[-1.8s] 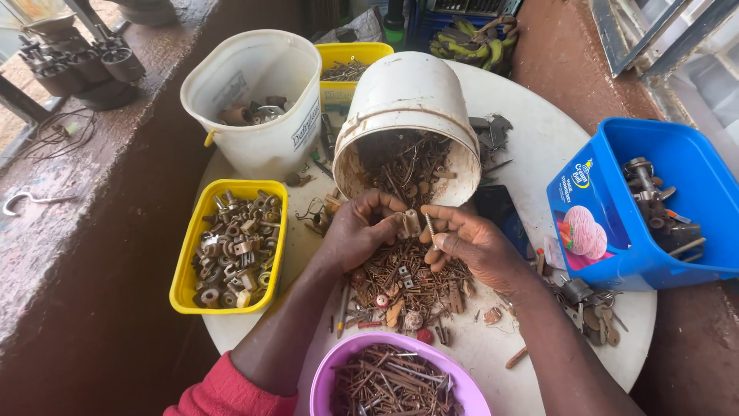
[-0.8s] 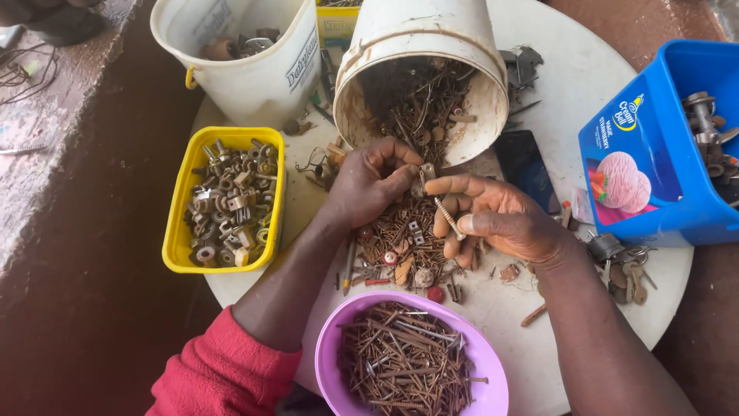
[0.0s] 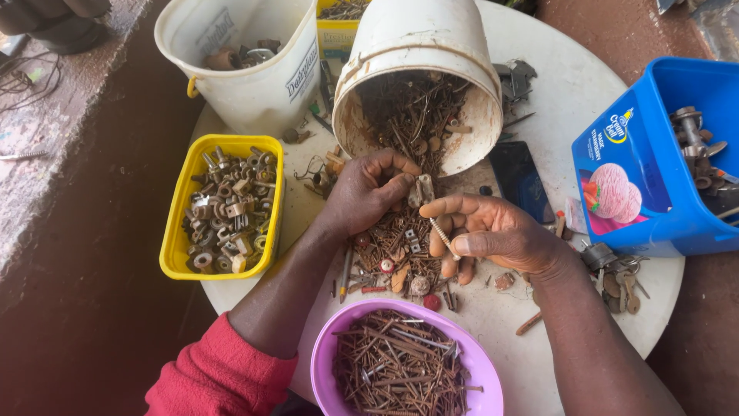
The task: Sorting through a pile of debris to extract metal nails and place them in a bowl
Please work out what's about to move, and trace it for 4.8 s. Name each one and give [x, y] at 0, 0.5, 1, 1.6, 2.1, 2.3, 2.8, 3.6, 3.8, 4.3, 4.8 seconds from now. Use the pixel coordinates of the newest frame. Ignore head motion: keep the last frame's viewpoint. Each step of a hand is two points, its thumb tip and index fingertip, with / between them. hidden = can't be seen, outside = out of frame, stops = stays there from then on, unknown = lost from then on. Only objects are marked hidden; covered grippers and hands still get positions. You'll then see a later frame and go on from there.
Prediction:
long silver screw: [443, 238] [444, 301] [452, 370] stops
left hand: [408, 177]/[418, 172] [413, 178]/[416, 177] [408, 180]/[418, 169] [388, 162]/[404, 152] [368, 153]/[379, 134] [364, 141]/[377, 128] [368, 158]/[386, 155] [352, 174]/[368, 165] [355, 176]/[371, 171] stops
right hand: [457, 250]/[424, 215] [457, 303]/[417, 291] [434, 208]/[432, 171] [561, 153]/[581, 133] unknown

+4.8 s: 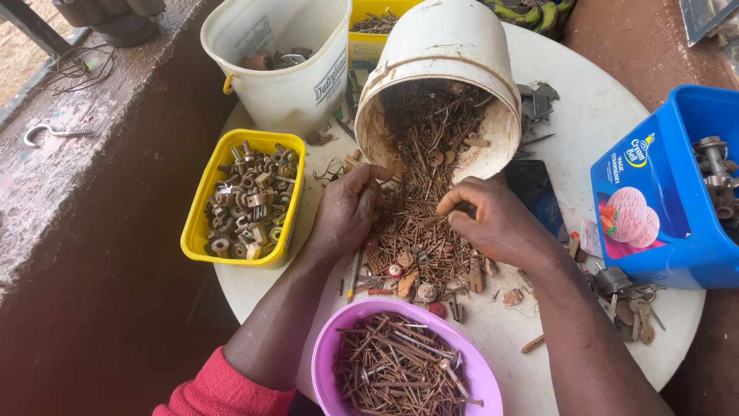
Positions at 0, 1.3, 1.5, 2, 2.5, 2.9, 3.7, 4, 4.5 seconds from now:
handful of rusty nails: hidden hidden [445, 206] [443, 198] [447, 200] [452, 193] [404, 298] hidden hidden
left hand: [374, 182]/[390, 180] [375, 182]/[391, 181] [373, 182]/[390, 181] [372, 184]/[391, 181] [371, 184]/[390, 180] [378, 186]/[393, 182] [388, 197]/[394, 198] [383, 198]/[395, 196] [368, 195]/[391, 185]
right hand: [450, 216]/[439, 209] [428, 225]/[420, 208] [436, 224]/[430, 205] [444, 204]/[436, 188] [456, 189]/[444, 181] [477, 163]/[448, 173] [426, 286]/[383, 271] [402, 374]/[358, 326] [435, 312]/[409, 296]

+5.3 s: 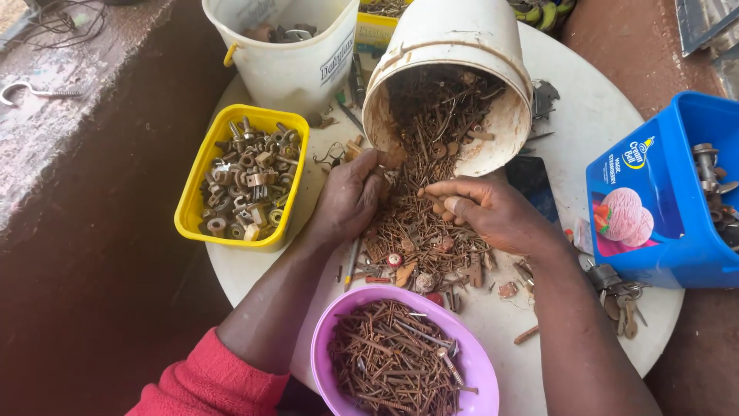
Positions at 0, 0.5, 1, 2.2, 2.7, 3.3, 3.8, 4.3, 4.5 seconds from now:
left hand: [376, 171]/[397, 165] [377, 170]/[398, 167] [377, 172]/[396, 167] [372, 169]/[390, 161] [391, 188]/[400, 175] [381, 185]/[398, 178] [391, 191]/[410, 197] [376, 172]/[391, 179] [377, 171]/[390, 180]
right hand: [450, 202]/[430, 190] [457, 197]/[435, 177] [459, 199]/[443, 173] [425, 192]/[421, 193] [440, 194]/[420, 187] [406, 191]/[432, 192] [410, 197]/[418, 195] [426, 221]/[422, 199] [386, 240]/[411, 189]

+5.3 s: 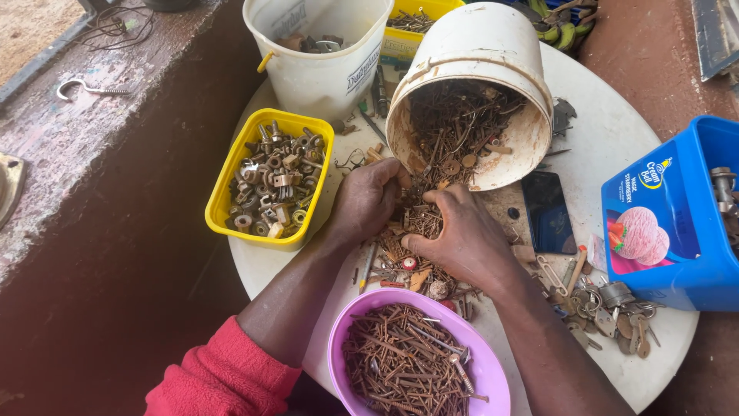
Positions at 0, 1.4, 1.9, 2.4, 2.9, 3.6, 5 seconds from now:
handful of rusty nails: hidden [455, 205] [477, 191] [467, 191] [468, 190] [476, 190] [492, 190]
left hand: [395, 172]/[409, 183] [395, 171]/[407, 180] [416, 199]/[419, 205] [444, 232]/[435, 228] [425, 222]/[417, 230] [425, 228]/[420, 218] [438, 214]/[435, 214]
right hand: [400, 235]/[429, 195] [454, 177]/[447, 173] [490, 146]/[458, 165] [484, 147]/[455, 162] [489, 150]/[461, 161] [497, 148]/[468, 159] [500, 144]/[473, 161]

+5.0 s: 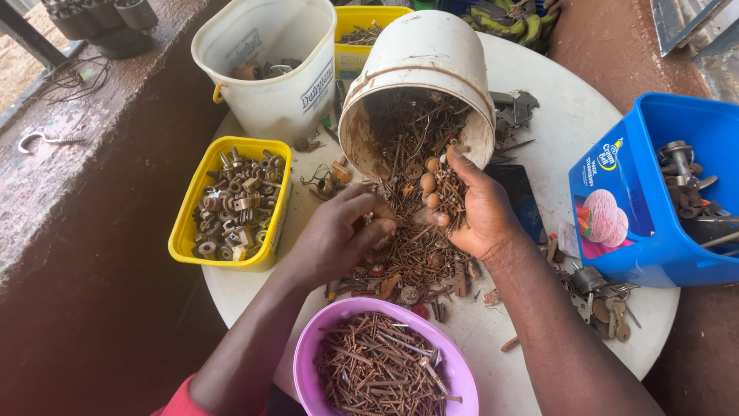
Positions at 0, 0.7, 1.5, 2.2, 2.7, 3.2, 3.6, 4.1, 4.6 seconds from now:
purple bowl of nails: [386, 366] [386, 366] [390, 383] [382, 378] [388, 377] [386, 379] [388, 377] [391, 380] [390, 366]
left hand: [393, 221]/[393, 221] [363, 245]/[371, 236] [361, 293]/[374, 292] [359, 290]/[365, 291] [361, 289]/[364, 289] [358, 291]/[358, 297] [360, 290]/[362, 292] [351, 271]/[360, 273] [364, 229]/[371, 218]
right hand: [450, 146]/[429, 166] [442, 154]/[421, 173] [415, 347]/[381, 327] [379, 383]/[360, 353] [402, 407]/[383, 383] outside outside [464, 222]/[449, 213] [404, 216]/[396, 210]

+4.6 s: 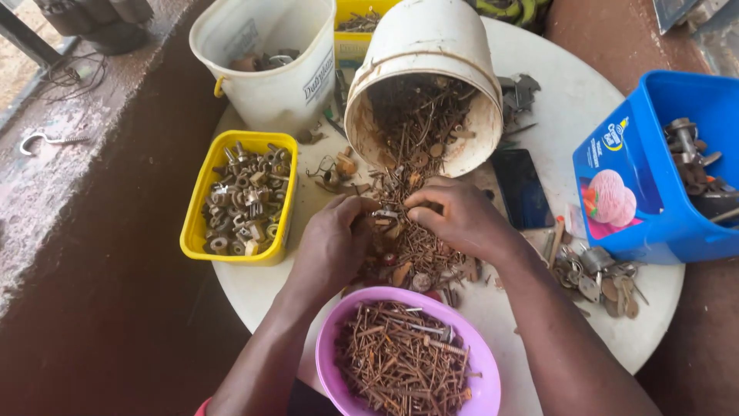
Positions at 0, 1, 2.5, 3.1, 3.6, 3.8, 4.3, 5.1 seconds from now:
left hand: [374, 218]/[380, 206] [379, 184]/[387, 170] [371, 187]/[379, 172] [385, 200]/[388, 194] [404, 205]/[411, 191] [398, 200]/[399, 184] [368, 183]/[378, 163] [357, 190]/[361, 155]
right hand: [414, 203]/[405, 198] [407, 182]/[393, 165] [428, 187]/[424, 187] [430, 204]/[426, 206] [414, 201]/[412, 202] [412, 202]/[402, 197] [454, 170]/[452, 167] [417, 164]/[412, 146]

